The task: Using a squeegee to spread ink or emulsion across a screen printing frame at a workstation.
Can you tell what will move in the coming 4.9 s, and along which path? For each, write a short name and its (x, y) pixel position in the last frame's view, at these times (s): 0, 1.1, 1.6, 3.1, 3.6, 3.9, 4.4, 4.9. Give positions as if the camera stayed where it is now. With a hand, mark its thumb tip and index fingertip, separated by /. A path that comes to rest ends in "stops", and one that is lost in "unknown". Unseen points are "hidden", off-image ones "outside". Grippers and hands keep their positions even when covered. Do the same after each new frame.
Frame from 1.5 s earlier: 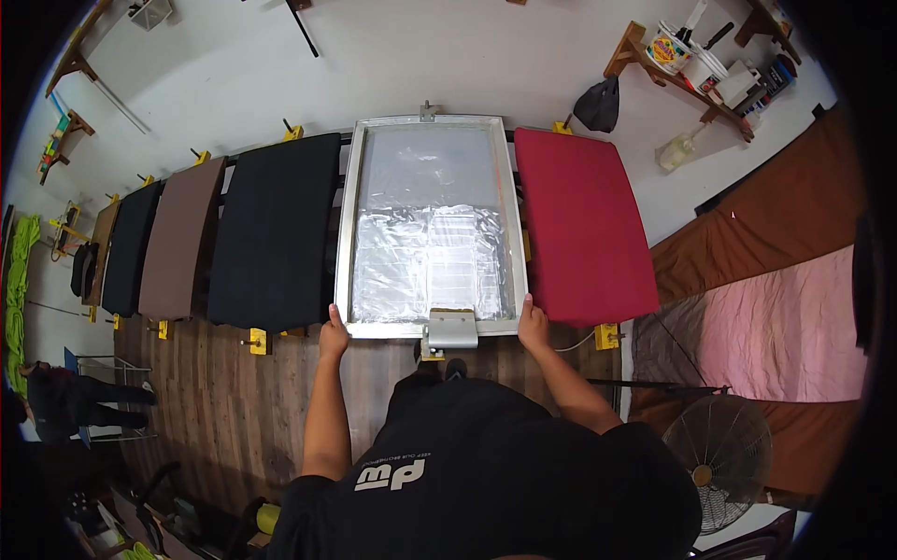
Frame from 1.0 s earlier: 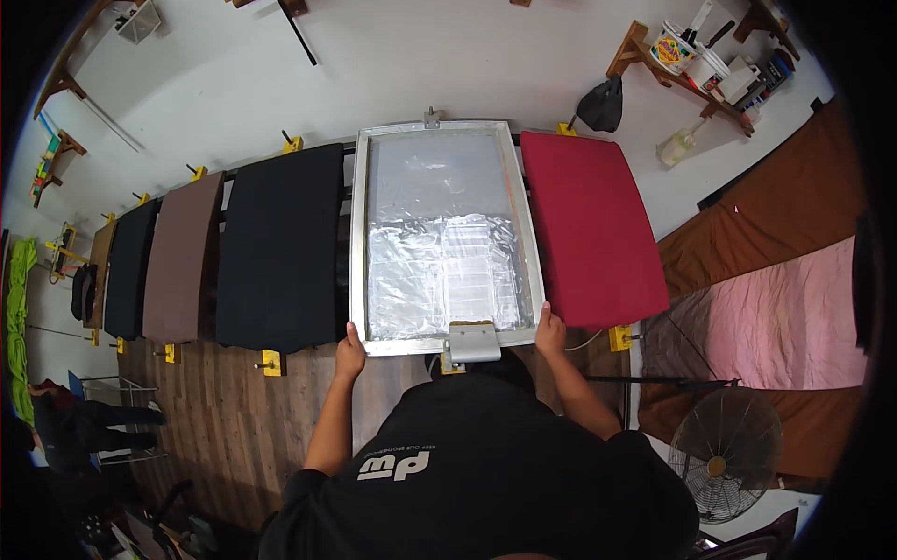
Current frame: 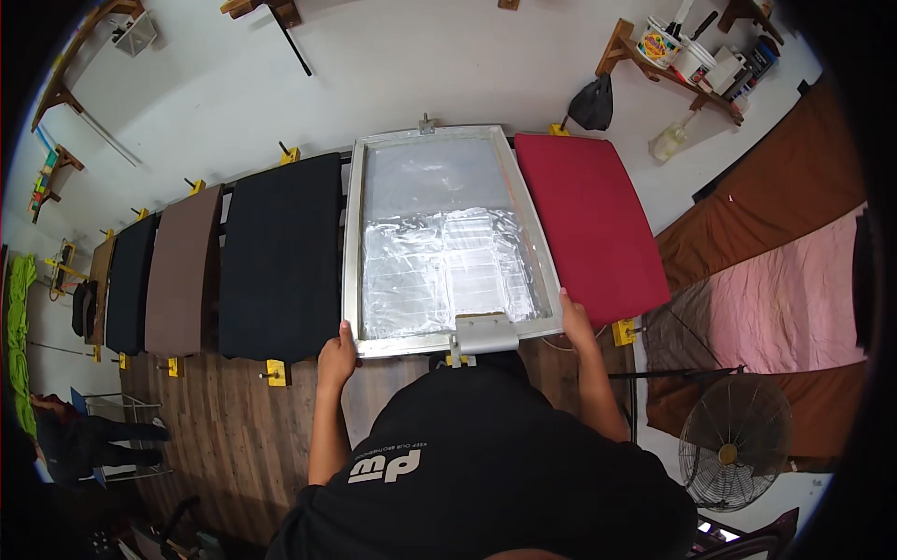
left hand: (343, 318)/(354, 356) (334, 300)/(367, 304) (335, 300)/(368, 302) (326, 300)/(369, 304) (375, 291)/(346, 284) (390, 308)/(339, 282) stops
right hand: (565, 287)/(553, 309) (562, 279)/(534, 282) (565, 280)/(536, 281) unknown

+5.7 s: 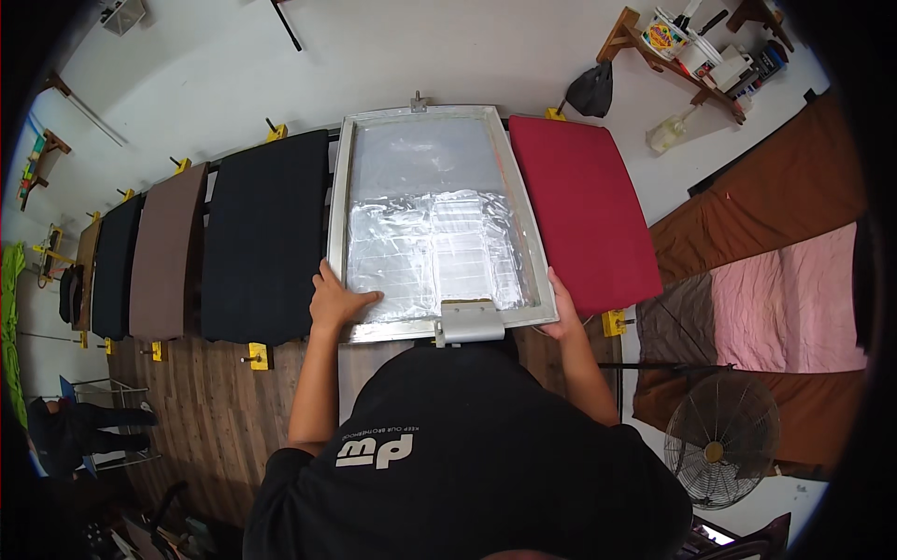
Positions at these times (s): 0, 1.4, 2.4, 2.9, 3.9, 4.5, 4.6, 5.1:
left hand: (377, 296)/(319, 261) (368, 274)/(362, 242) (358, 287)/(365, 292) (346, 270)/(350, 298) (338, 298)/(355, 287) (324, 286)/(323, 275) (324, 286)/(325, 276) (322, 286)/(339, 280)

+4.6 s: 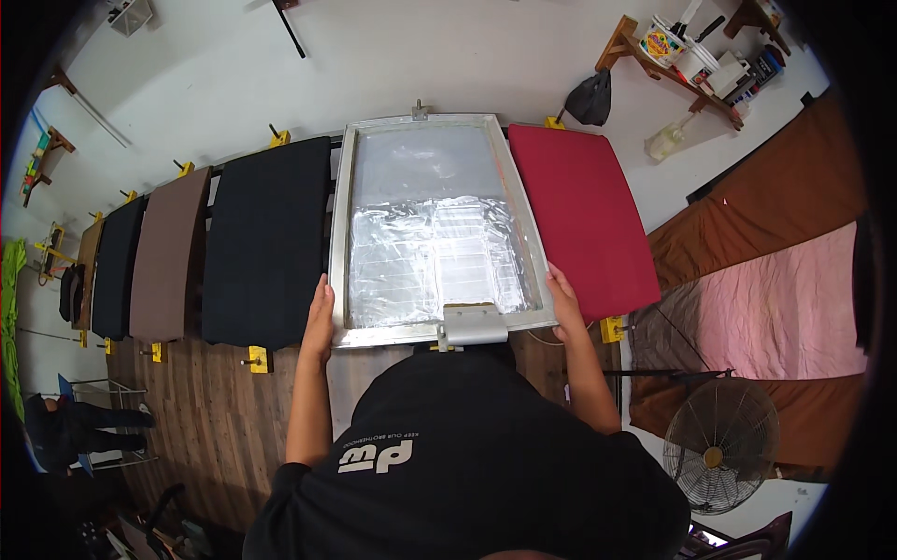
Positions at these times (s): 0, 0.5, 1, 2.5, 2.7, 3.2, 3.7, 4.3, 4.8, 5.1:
metal-handled squeegee: (475, 325) (475, 325) (475, 325) (464, 317) (466, 316) (463, 279) (458, 287) (461, 280) (463, 293) (461, 315)
left hand: (326, 290)/(327, 281) (325, 291)/(341, 286) (331, 294)/(343, 285) (460, 324)/(455, 307) (458, 321)/(454, 308) (457, 288)/(450, 281) (452, 295)/(445, 287) (452, 291)/(444, 282) (453, 302)/(446, 295) (457, 315)/(446, 304)
right hand: (550, 273)/(544, 265) (533, 284)/(540, 267) (527, 288)/(534, 270) (470, 321)/(467, 304) (467, 322)/(468, 305) (470, 289)/(472, 282) (461, 295)/(464, 288) (469, 291)/(467, 283) (472, 301)/(471, 295) (462, 318)/(466, 308)

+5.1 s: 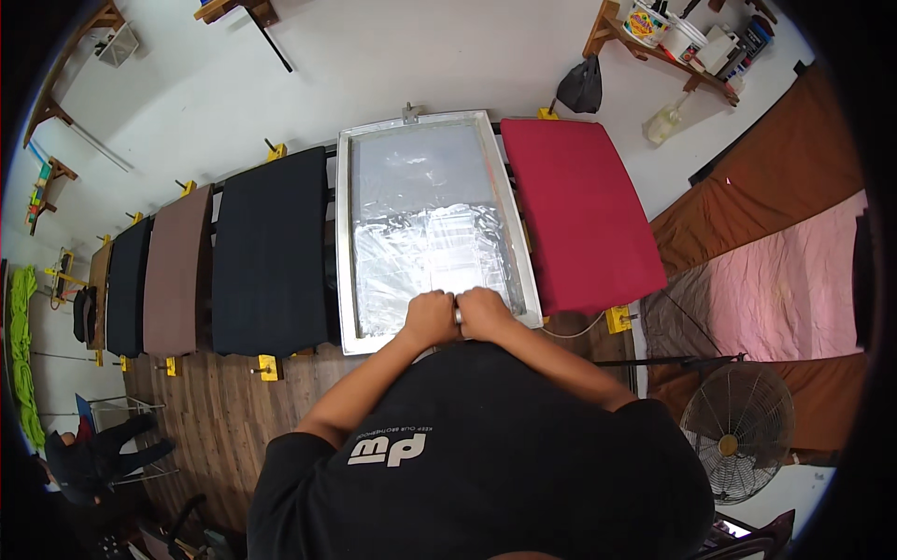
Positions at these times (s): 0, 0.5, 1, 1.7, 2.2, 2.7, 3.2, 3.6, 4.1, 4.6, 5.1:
metal-handled squeegee: (458, 316) (455, 271) (460, 289) (456, 265) (460, 297) (459, 306) (458, 305) (456, 273) (457, 286) (458, 310) (458, 310)
left hand: (457, 315)/(446, 305) (449, 280)/(441, 274) (456, 304)/(446, 294) (451, 275)/(445, 269) (454, 308)/(447, 300) (455, 314)/(447, 307) (453, 309)/(444, 304) (455, 285)/(446, 279) (453, 295)/(445, 288) (456, 319)/(446, 311) (457, 309)/(447, 300)
right hand: (462, 318)/(466, 308) (464, 280)/(465, 272) (471, 299)/(470, 293) (465, 275)/(465, 266) (472, 304)/(470, 298) (471, 312)/(471, 304) (467, 310)/(469, 302) (468, 285)/(467, 277) (470, 293)/(469, 287) (471, 318)/(470, 309) (464, 310)/(464, 299)

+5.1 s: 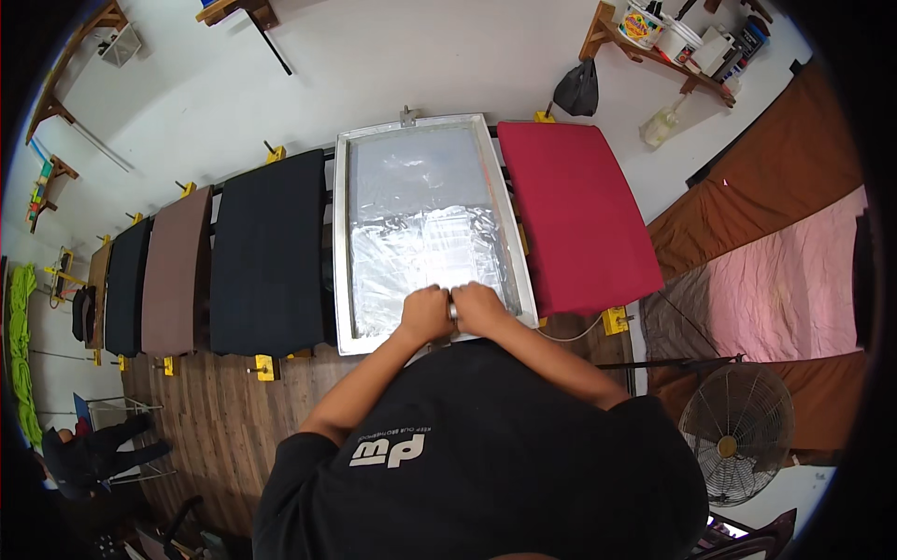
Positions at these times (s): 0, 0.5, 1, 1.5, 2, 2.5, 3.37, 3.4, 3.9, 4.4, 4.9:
metal-handled squeegee: (453, 311) (450, 277) (452, 277) (455, 300) (455, 306) (453, 287) (457, 313) (456, 310) (454, 318) (448, 271) (457, 297)
left hand: (452, 310)/(442, 301) (445, 287)/(436, 282) (449, 290)/(440, 283) (446, 308)/(441, 302) (448, 314)/(442, 306) (448, 291)/(443, 284) (452, 322)/(443, 313) (451, 319)/(443, 310) (452, 317)/(443, 308) (444, 278)/(438, 275) (453, 309)/(443, 298)
right hand: (459, 311)/(459, 300) (459, 287)/(461, 280) (465, 286)/(463, 280) (465, 309)/(464, 299) (466, 315)/(466, 306) (459, 293)/(459, 285) (468, 322)/(468, 314) (468, 318)/(468, 311) (459, 319)/(460, 308) (459, 280)/(459, 272) (467, 305)/(465, 298)

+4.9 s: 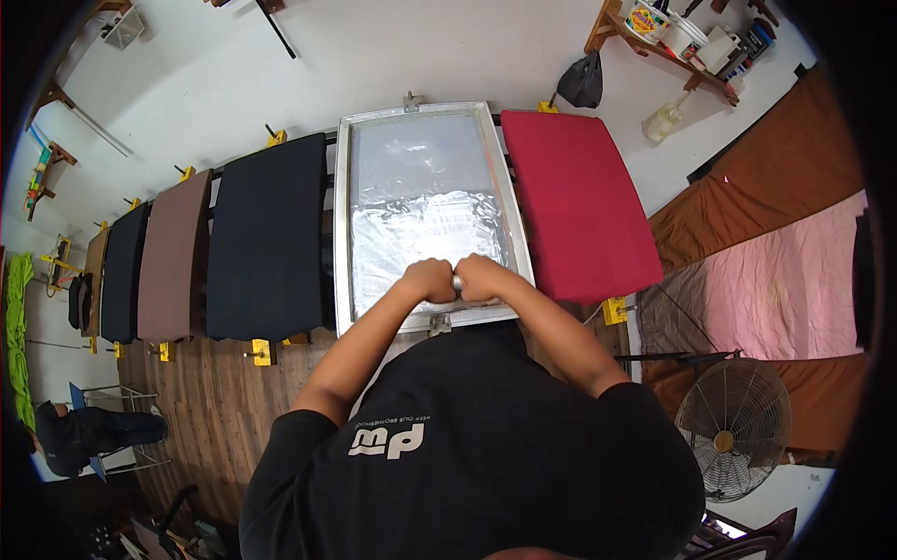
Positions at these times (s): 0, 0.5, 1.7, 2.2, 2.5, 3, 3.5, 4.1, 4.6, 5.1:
metal-handled squeegee: (457, 283) (454, 304) (453, 295) (449, 254) (455, 302) (454, 289) (450, 252) (454, 275) (455, 286) (457, 299)
left hand: (453, 295)/(443, 284) (453, 308)/(441, 298) (454, 297)/(445, 284) (445, 266)/(436, 260) (449, 308)/(439, 301) (454, 289)/(446, 278) (446, 263)/(440, 258) (447, 282)/(440, 275) (447, 291)/(440, 284) (455, 305)/(445, 294)
right hand: (467, 291)/(465, 284) (463, 310)/(463, 301) (462, 296)/(459, 284) (461, 264)/(459, 258) (465, 308)/(465, 300) (463, 289)/(461, 279) (459, 264)/(459, 256) (464, 280)/(463, 274) (463, 292)/(464, 285) (464, 301)/(463, 293)

